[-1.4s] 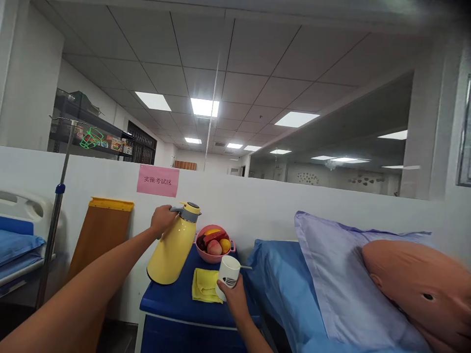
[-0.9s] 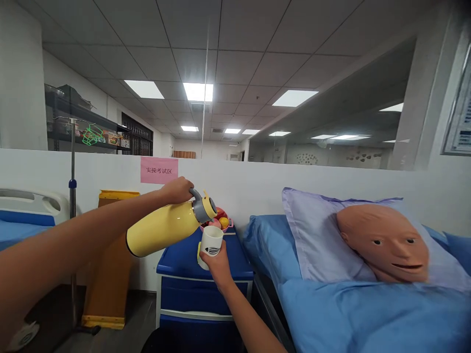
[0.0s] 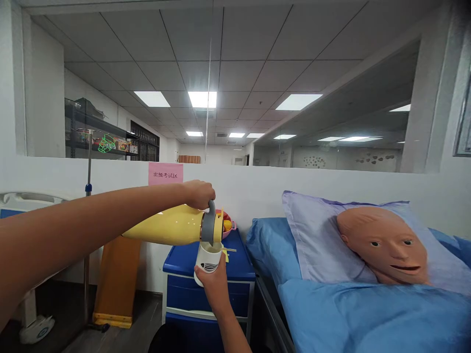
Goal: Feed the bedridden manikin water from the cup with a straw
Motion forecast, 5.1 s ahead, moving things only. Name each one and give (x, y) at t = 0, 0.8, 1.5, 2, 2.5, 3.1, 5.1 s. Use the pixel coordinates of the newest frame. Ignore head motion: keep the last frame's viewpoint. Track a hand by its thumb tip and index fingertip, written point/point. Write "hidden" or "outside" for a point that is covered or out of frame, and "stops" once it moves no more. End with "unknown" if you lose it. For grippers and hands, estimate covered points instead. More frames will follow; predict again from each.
yellow thermos jug: (171, 226) (176, 237) (184, 236) (187, 236) (187, 236) (185, 240) (192, 229)
white cup with straw: (208, 262) (207, 279) (209, 282) (210, 281) (212, 283) (213, 290) hidden
yellow cloth: (226, 255) (226, 255) hidden hidden hidden hidden (217, 251)
left hand: (207, 206)/(206, 205) (214, 222)/(210, 218) (217, 223)/(218, 220) (221, 223)/(221, 219) (224, 223)/(225, 221) (228, 230)/(226, 225) (216, 264)/(219, 247)
right hand: (198, 266)/(210, 252) (195, 281)/(209, 271) (196, 283)/(212, 271) (197, 282)/(214, 268) (202, 281)/(214, 265) (203, 289)/(219, 273) unknown

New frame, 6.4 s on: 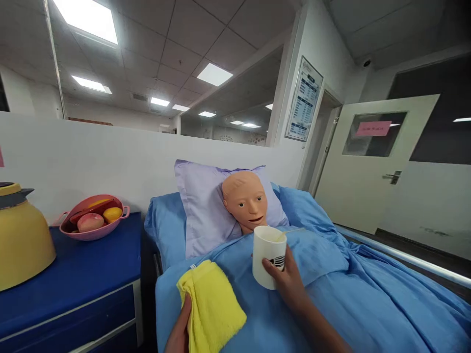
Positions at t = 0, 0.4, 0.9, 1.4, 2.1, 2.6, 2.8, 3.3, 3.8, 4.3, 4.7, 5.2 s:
white cup with straw: (269, 257) (275, 261) (268, 263) (266, 262) (269, 261) (270, 261) (269, 262) (269, 263) (269, 262) (268, 263) (269, 263) (289, 255)
yellow cloth: (211, 305) (235, 276) (236, 286) (237, 289) (237, 292) (237, 291) (238, 292) (237, 292) (237, 293) (237, 292) (237, 292) (240, 227)
left hand: (187, 297)/(204, 287) (219, 269)/(229, 259) (224, 277)/(230, 268) (226, 280)/(233, 271) (228, 282)/(235, 274) (230, 283)/(236, 276) (230, 284)/(237, 276) (230, 283)/(237, 275) (231, 283)/(237, 275) (230, 283)/(237, 276) (230, 281)/(239, 275) (250, 244)/(249, 229)
right hand: (264, 259)/(268, 243) (268, 260)/(270, 242) (261, 260)/(262, 248) (261, 257)/(260, 249) (267, 253)/(264, 247) (268, 254)/(265, 246) (265, 255)/(264, 247) (265, 257)/(264, 248) (264, 257)/(264, 248) (264, 256)/(262, 247) (264, 258)/(263, 248) (284, 251)/(289, 245)

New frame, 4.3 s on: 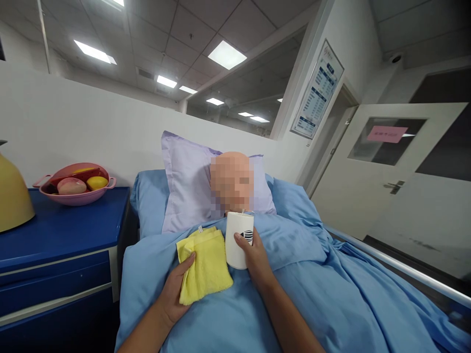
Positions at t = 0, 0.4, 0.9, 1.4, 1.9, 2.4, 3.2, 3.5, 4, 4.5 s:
white cup with straw: (239, 240) (240, 240) (262, 234) (267, 234) (267, 234) (266, 234) (264, 234) (261, 235) (241, 240) (236, 242)
yellow cloth: (205, 264) (205, 264) (214, 200) (243, 208) (258, 207) (243, 206) (242, 204) (231, 216) (202, 253) (200, 256)
left hand: (198, 254)/(208, 250) (198, 253)/(210, 250) (222, 218)/(223, 203) (249, 221)/(257, 216) (262, 211)/(268, 211) (255, 227)/(261, 228) (251, 221)/(255, 220) (235, 230)/(244, 229) (199, 241)/(210, 241) (194, 246)/(208, 245)
right hand: (236, 233)/(237, 225) (235, 234)/(238, 226) (256, 229)/(264, 226) (267, 226)/(270, 224) (264, 225)/(269, 225) (262, 226)/(268, 225) (259, 226)/(266, 225) (256, 226)/(262, 225) (235, 234)/(239, 225) (231, 236)/(233, 229)

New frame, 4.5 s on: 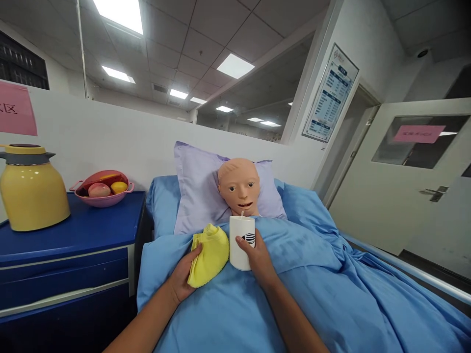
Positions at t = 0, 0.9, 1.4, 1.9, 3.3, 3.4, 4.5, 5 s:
white cup with straw: (242, 242) (243, 241) (242, 242) (247, 240) (243, 240) (242, 242) (255, 240) (269, 240)
yellow cloth: (209, 254) (210, 255) (209, 255) (209, 255) (209, 254) (209, 255) (210, 254) (275, 207)
left hand: (203, 244)/(217, 245) (204, 246)/(216, 247) (205, 246)/(217, 247) (205, 247)/(216, 248) (204, 247)/(216, 248) (204, 247)/(215, 248) (209, 242)/(212, 240) (261, 212)/(271, 201)
right hand: (237, 235)/(240, 230) (238, 235)/(241, 230) (237, 236)/(241, 230) (244, 232)/(245, 228) (240, 232)/(240, 227) (239, 233)/(239, 228) (246, 237)/(258, 225) (266, 229)/(275, 227)

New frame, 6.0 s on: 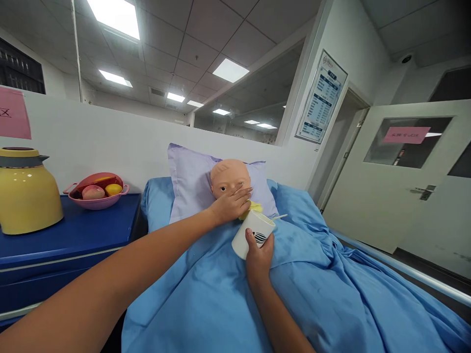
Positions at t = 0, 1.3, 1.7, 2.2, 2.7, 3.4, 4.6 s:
white cup with straw: (253, 234) (250, 236) (249, 235) (249, 234) (248, 235) (245, 236) (106, 213)
yellow cloth: (252, 209) (231, 207) (246, 207) (237, 205) (249, 205) (227, 212) (75, 231)
left hand: (247, 207)/(255, 208) (234, 214)/(241, 212) (244, 205)/(249, 203) (237, 212)/(244, 209) (247, 202)/(253, 198) (225, 217)/(234, 213) (58, 230)/(63, 216)
right hand: (248, 228)/(257, 226) (245, 228)/(254, 223) (243, 228)/(253, 222) (243, 228)/(252, 223) (242, 229)/(252, 223) (238, 232)/(250, 223) (93, 212)/(109, 205)

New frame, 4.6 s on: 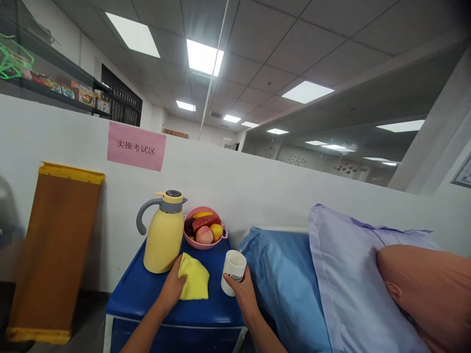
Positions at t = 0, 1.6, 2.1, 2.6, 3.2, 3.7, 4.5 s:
yellow thermos jug: (164, 235) (164, 235) (164, 235) (164, 235) (166, 240) (155, 288) outside
white cup with straw: (233, 273) (229, 270) (229, 270) (226, 266) (226, 282) (228, 337) outside

